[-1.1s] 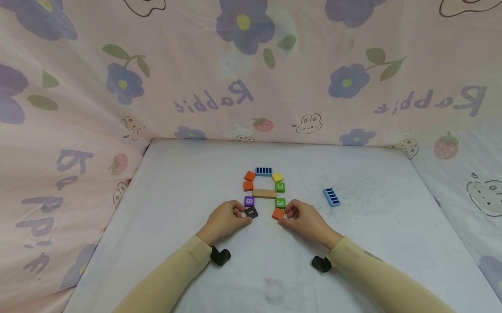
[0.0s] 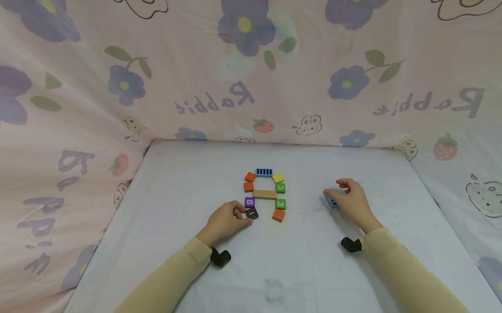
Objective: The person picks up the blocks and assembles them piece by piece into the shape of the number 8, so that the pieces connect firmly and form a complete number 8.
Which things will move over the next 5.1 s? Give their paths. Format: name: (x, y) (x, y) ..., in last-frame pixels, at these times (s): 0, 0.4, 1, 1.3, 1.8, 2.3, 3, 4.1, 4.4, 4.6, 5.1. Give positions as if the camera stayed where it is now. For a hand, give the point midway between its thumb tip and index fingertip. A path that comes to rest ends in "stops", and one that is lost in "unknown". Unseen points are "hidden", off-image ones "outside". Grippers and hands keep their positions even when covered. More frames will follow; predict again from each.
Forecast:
blue striped rectangular block: (331, 199) (332, 195) (332, 196) (313, 196) (273, 217) (267, 220) stops
right hand: (334, 187) (335, 197) (334, 200) (315, 200) (277, 221) (269, 224) (268, 226) (271, 224) (278, 217) (284, 217) (287, 219)

